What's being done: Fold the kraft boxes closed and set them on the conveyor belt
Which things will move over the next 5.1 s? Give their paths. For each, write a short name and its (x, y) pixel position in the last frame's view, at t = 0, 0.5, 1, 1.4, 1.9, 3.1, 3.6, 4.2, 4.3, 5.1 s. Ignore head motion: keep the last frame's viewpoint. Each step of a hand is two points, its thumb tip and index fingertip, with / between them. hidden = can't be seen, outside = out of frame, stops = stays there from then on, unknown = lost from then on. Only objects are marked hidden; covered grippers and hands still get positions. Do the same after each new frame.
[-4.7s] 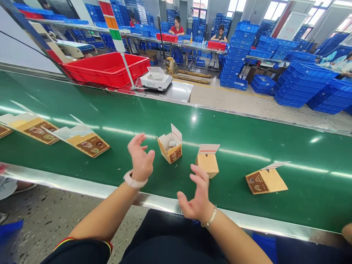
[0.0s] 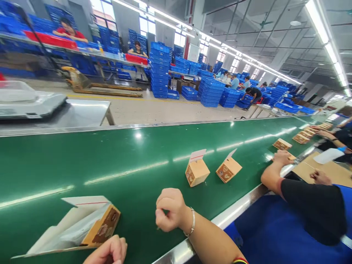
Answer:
kraft box with brown print: (83, 227) (83, 227) (126, 199) (145, 195) (165, 189) (188, 177) (196, 173) (283, 164) stops
kraft box with brown print: hidden outside outside outside outside outside outside (149, 195) (156, 191) (174, 183)
right hand: (156, 212)/(162, 215) (162, 194)/(162, 200) (140, 212)/(143, 182) (151, 202)/(150, 187) (178, 193)/(174, 180) (191, 170)/(194, 165) (207, 165)/(206, 163) (160, 198)/(157, 182) (161, 194)/(158, 187) (178, 183)/(181, 171)

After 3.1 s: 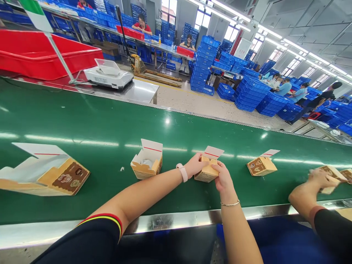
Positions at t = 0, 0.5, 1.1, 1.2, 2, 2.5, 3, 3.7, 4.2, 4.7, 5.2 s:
kraft box with brown print: (207, 169) (217, 168) (331, 190) stops
kraft box with brown print: (147, 163) (147, 163) (178, 168) (182, 167) (194, 169) (203, 168) (214, 169) (319, 181) stops
kraft box with brown print: (52, 175) (52, 175) (52, 175) (52, 175) (52, 175) (52, 175) (52, 175) (52, 175) (189, 177) (193, 180) (207, 184)
left hand: (208, 165)/(206, 157) (209, 186)/(209, 170) (171, 171)/(177, 160) (176, 170)/(181, 167) (191, 168)/(189, 155) (212, 223)/(220, 227) unknown
right hand: (211, 165)/(214, 162) (227, 166)/(226, 164) (180, 176)/(181, 162) (181, 173)/(180, 167) (196, 170)/(201, 162) (207, 165)/(209, 162) (221, 166)/(223, 164) (189, 186)/(193, 170) (181, 186)/(178, 182) (189, 179)/(196, 172) (195, 177)/(199, 172)

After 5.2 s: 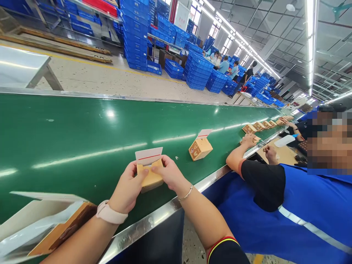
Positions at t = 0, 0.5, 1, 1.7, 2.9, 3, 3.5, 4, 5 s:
kraft box with brown print: (150, 175) (201, 147) stops
kraft box with brown print: (52, 227) (52, 227) (120, 185) (136, 184) (172, 168) (174, 168) (183, 161) stops
kraft box with brown print: hidden hidden hidden hidden hidden hidden hidden (117, 174) (143, 168)
left hand: (150, 167)/(144, 161) (158, 213)/(163, 202) (102, 205)/(107, 174) (131, 197)/(146, 188) (174, 165)/(175, 159) (176, 164)/(176, 157) (109, 165)/(91, 149) (99, 192)/(102, 176) (150, 170)/(145, 163)
right hand: (147, 169)/(153, 161) (190, 152)/(194, 149) (123, 206)/(127, 175) (132, 200)/(135, 179) (175, 161)/(177, 155) (176, 160)/(179, 155) (144, 181)/(149, 161) (120, 192)/(125, 167) (144, 175)/(154, 162)

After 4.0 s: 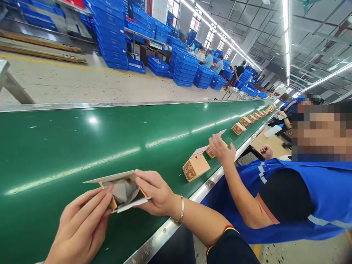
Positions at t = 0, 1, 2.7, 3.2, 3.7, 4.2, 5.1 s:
kraft box with brown print: (125, 192) (151, 182) (187, 158) stops
kraft box with brown print: hidden hidden (98, 208) (122, 189) (156, 169) (160, 165) (177, 157)
left hand: (105, 212)/(109, 197) (155, 179)/(147, 172) unknown
right hand: (127, 207)/(128, 180) (150, 186)/(156, 169) (91, 228)/(104, 213) (127, 202)/(134, 189) (159, 178)/(154, 176) (160, 165)/(161, 154) (197, 139)/(196, 137)

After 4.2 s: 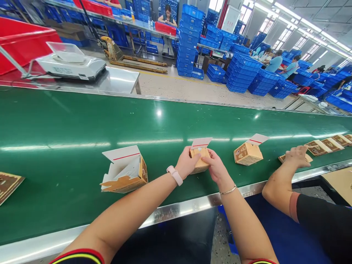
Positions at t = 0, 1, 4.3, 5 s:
kraft box with brown print: (200, 158) (310, 153) stops
kraft box with brown print: (127, 174) (127, 174) hidden (258, 158)
left hand: (199, 154)/(195, 149) (116, 203)/(119, 200) unknown
right hand: (200, 158)/(203, 150) (242, 145)/(241, 144) (286, 183)/(312, 175) (229, 177)/(226, 172)

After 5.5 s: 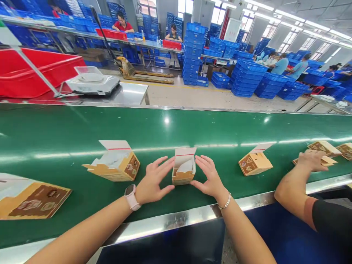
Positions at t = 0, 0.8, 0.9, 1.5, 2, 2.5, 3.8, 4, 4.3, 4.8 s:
kraft box with brown print: (184, 169) (200, 167) (202, 166) (207, 169) (219, 168) (259, 163) stops
kraft box with brown print: (115, 165) (115, 165) (115, 165) (115, 165) (115, 165) (115, 165) (214, 162) (216, 162) (217, 160) (232, 163)
left hand: (171, 182)/(173, 162) (195, 169)/(196, 170) (197, 168)/(197, 169) (210, 165)/(207, 158) (186, 198)/(190, 191) (171, 168)/(166, 151) (211, 162)/(209, 162) (214, 160)/(213, 159) (212, 154)/(205, 146) (227, 206)/(230, 190)
right hand: (191, 181)/(194, 160) (203, 166)/(206, 159) (205, 165)/(211, 157) (207, 164)/(208, 159) (236, 153)/(237, 148) (202, 168)/(202, 156) (207, 168)/(208, 163) (218, 156)/(218, 161) (218, 154)/(224, 151) (235, 160)/(246, 154)

